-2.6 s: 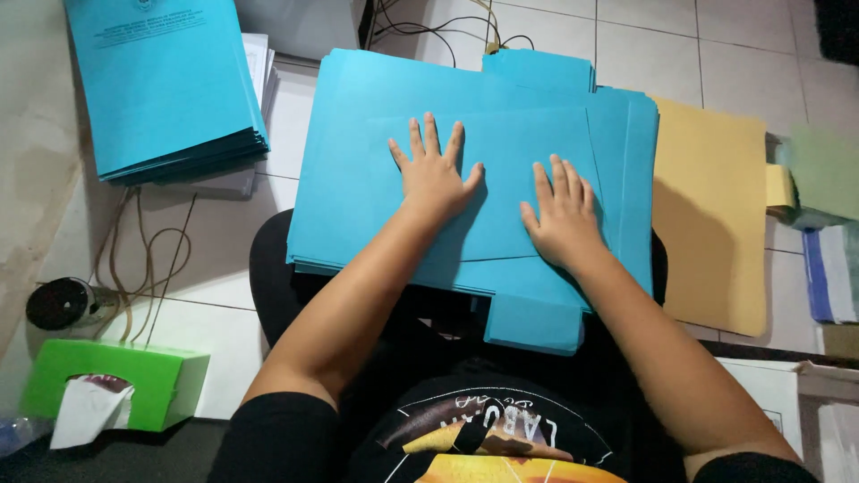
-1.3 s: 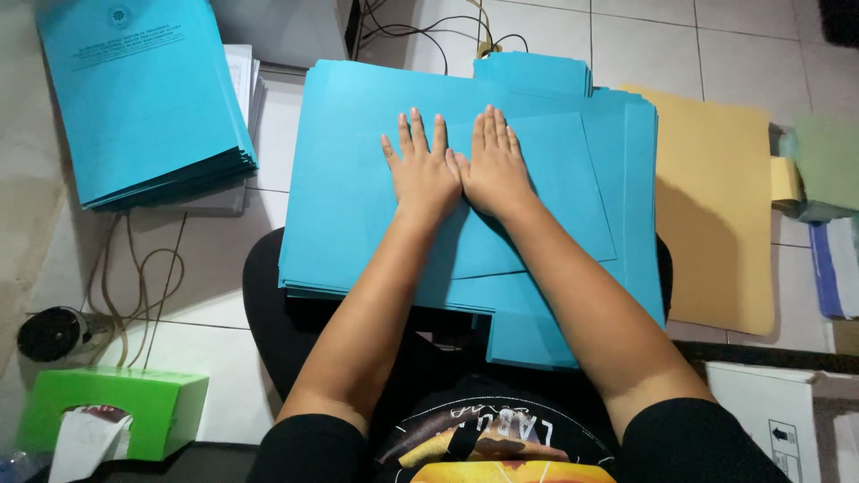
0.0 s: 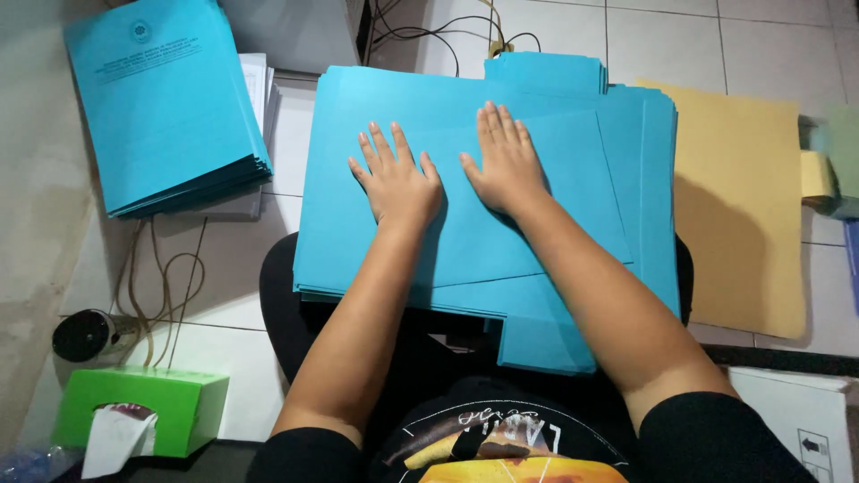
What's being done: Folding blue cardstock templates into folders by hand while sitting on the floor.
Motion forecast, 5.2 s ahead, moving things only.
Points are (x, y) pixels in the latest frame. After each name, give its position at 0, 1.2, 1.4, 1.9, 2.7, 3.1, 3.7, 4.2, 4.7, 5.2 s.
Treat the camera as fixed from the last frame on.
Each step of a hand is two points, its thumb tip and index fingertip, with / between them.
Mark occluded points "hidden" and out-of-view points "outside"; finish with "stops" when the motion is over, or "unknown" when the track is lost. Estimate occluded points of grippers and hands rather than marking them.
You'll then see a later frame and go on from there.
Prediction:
blue cardstock folder: (502, 201) (500, 202) (502, 203) (500, 202) (464, 254) (641, 175) (486, 119) (170, 102) (162, 96) (168, 112)
left hand: (425, 157)/(394, 130) (436, 161)/(417, 127) (432, 161)/(417, 128) (437, 161)/(416, 133) (424, 348)/(440, 296) (422, 351)/(448, 313) (360, 366)/(423, 292) (229, 194)/(226, 237) (187, 175)/(185, 181) (425, 241)/(425, 237)
right hand: (461, 159)/(482, 115) (488, 168)/(514, 128) (444, 176)/(456, 130) (569, 200)/(609, 168) (590, 239)/(586, 214) (618, 249)/(610, 205) (546, 224)/(545, 197) (459, 226)/(453, 221) (459, 221)/(452, 216) (473, 214)/(466, 209)

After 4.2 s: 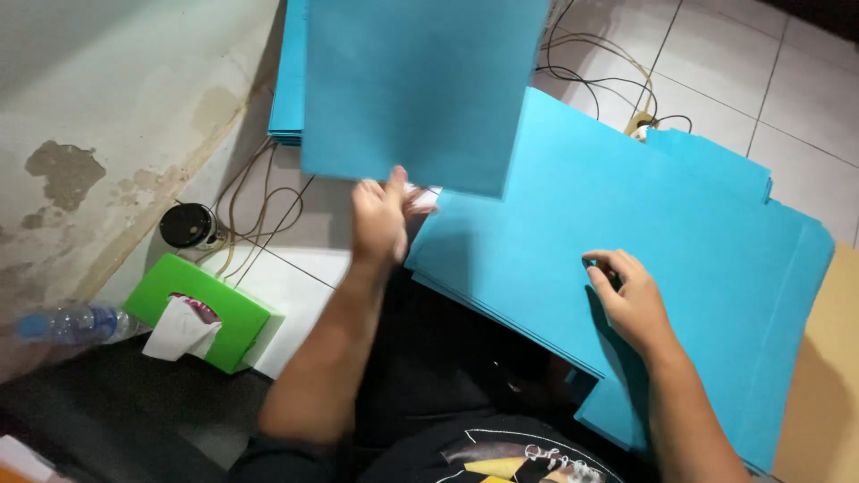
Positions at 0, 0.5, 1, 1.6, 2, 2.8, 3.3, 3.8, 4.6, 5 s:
blue cardstock folder: (419, 60) (351, 47) (360, 60) stops
blue cardstock folder: (617, 255) (617, 255) (617, 255) (617, 255) (627, 253) (609, 247) (609, 246) (607, 246) (609, 245) (576, 226)
left hand: (419, 157)/(395, 194) (339, 122)/(329, 126) (567, 270)/(564, 266) (586, 395)/(633, 338) (598, 409)/(635, 338) (617, 380)/(636, 341) (614, 381)/(636, 338) (613, 381)/(633, 336) (627, 371)/(657, 345) (610, 361)/(644, 337)
right hand: (592, 268)/(584, 261) (592, 263)/(584, 256) (609, 262)/(601, 254) (624, 441)/(645, 375) (674, 429)/(665, 394) (653, 361)/(693, 324) (622, 350)/(648, 310) (617, 345)/(652, 302) (658, 402)/(666, 359) (655, 393)/(642, 356)

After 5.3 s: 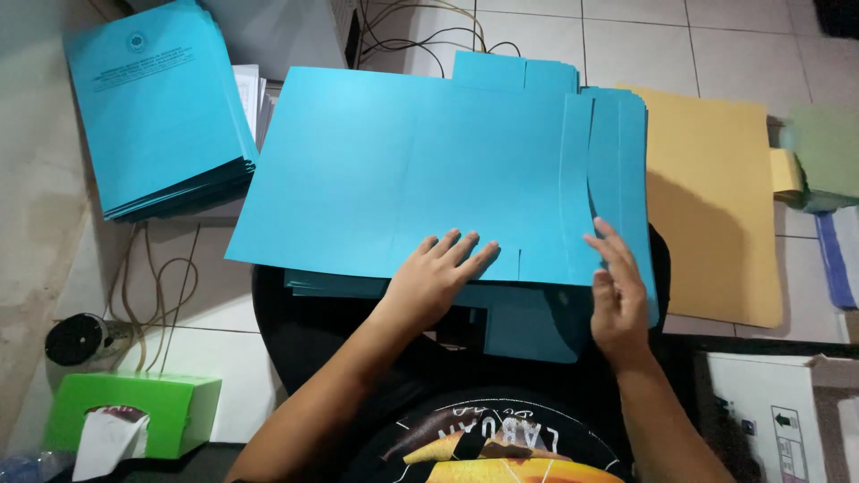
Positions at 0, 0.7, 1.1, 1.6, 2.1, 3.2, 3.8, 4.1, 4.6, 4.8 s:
blue cardstock folder: (419, 177) (404, 181) (404, 179) (402, 178) (406, 177) (468, 224) (491, 183) (481, 196) stops
left hand: (450, 279)/(492, 246) (491, 295)/(523, 263) (493, 293)/(526, 268) (492, 291)/(525, 266) (489, 291)/(523, 265) (482, 339)/(529, 343) (371, 162)/(357, 140) (390, 176)/(354, 144) (476, 226)/(443, 187) (442, 183)/(403, 149)
right hand: (599, 273)/(584, 239) (526, 287)/(526, 251) (529, 241)/(542, 199) (527, 239)/(541, 198) (534, 135)/(552, 101) (637, 241)/(638, 205) (597, 186)/(617, 170) (578, 196)/(603, 177) (570, 203)/(601, 181) (553, 209)/(580, 179)

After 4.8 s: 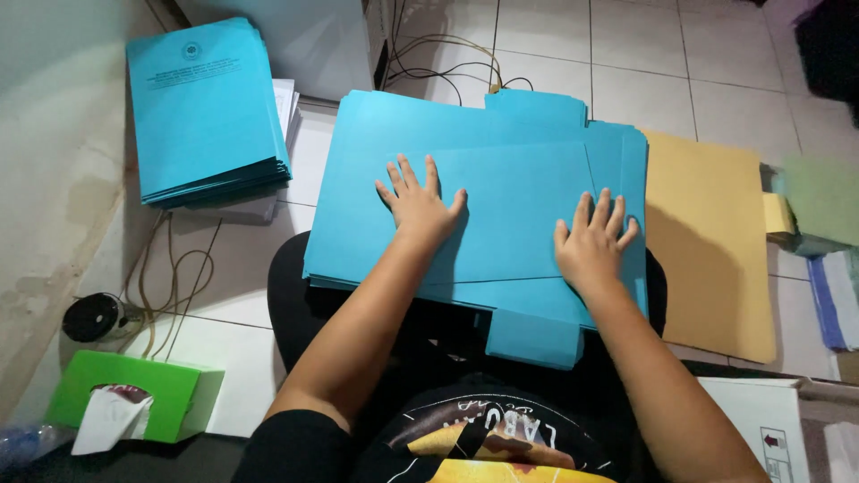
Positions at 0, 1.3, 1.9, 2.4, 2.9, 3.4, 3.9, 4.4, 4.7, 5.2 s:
left hand: (462, 193)/(428, 161) (442, 182)/(416, 155) (433, 181)/(418, 153) (426, 175)/(403, 150) (428, 177)/(405, 150) (445, 225)/(428, 192) (442, 181)/(408, 155) (431, 180)/(405, 154) (435, 182)/(407, 154) (518, 246)/(506, 207)
right hand: (562, 225)/(588, 199) (519, 248)/(557, 214) (450, 184)/(458, 148) (509, 160)/(551, 134) (478, 174)/(496, 140) (548, 245)/(580, 208) (472, 268)/(490, 222) (487, 168)/(512, 136) (540, 195)/(577, 168) (542, 207)/(583, 180)

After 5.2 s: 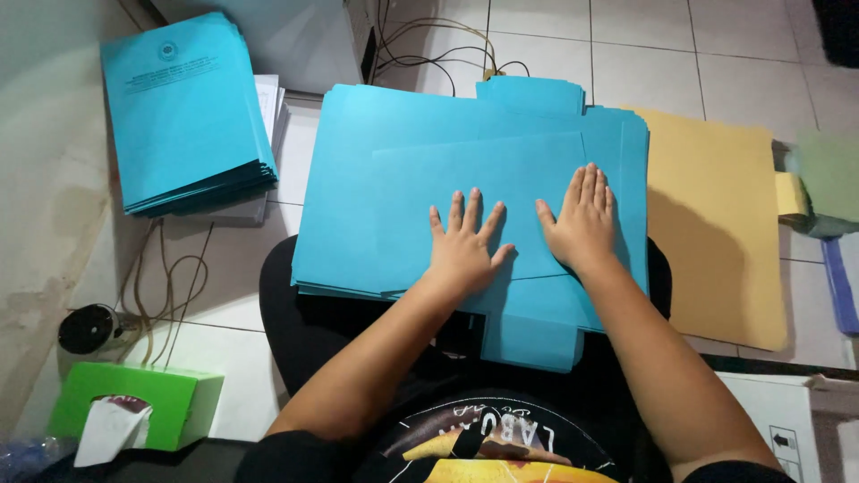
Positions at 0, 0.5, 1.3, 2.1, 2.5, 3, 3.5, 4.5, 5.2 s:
blue cardstock folder: (489, 211) (492, 209) (490, 212) (489, 212) (495, 212) (485, 215) (478, 256) (524, 154) (361, 109)
left hand: (512, 246)/(500, 205) (440, 168)/(422, 141) unknown
right hand: (538, 204)/(580, 173) (499, 212)/(525, 172) (532, 170)/(570, 143) (539, 183)/(581, 158) (438, 184)/(453, 149) (547, 199)/(579, 172) (567, 266)/(596, 234) (563, 238)/(568, 203) (485, 184)/(461, 181)

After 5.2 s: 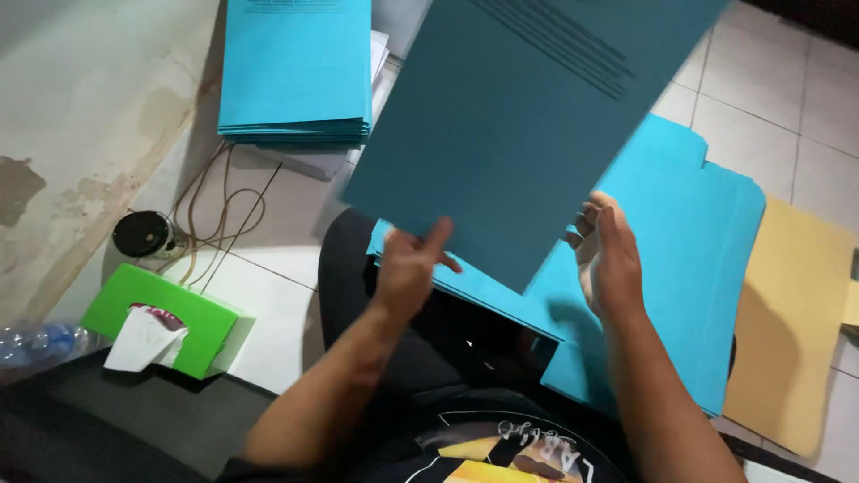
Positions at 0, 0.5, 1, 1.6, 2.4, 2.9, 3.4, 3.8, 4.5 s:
blue cardstock folder: (530, 101) (297, 42) (304, 48) (341, 74) stops
left hand: (440, 235)/(445, 247) (298, 108)/(288, 117) (306, 110)/(315, 130) (572, 350)/(584, 303) (554, 361)/(589, 299) (577, 353)/(591, 295) (577, 352)/(594, 306) (575, 355)/(587, 300) (559, 352)/(591, 305)
right hand: (610, 211)/(583, 200) (553, 236)/(540, 227) (546, 239)/(537, 233) (600, 334)/(603, 319) (601, 410)/(610, 347) (648, 344)/(654, 331) (587, 323)/(605, 284) (651, 345)/(637, 341) (626, 346)/(621, 323)

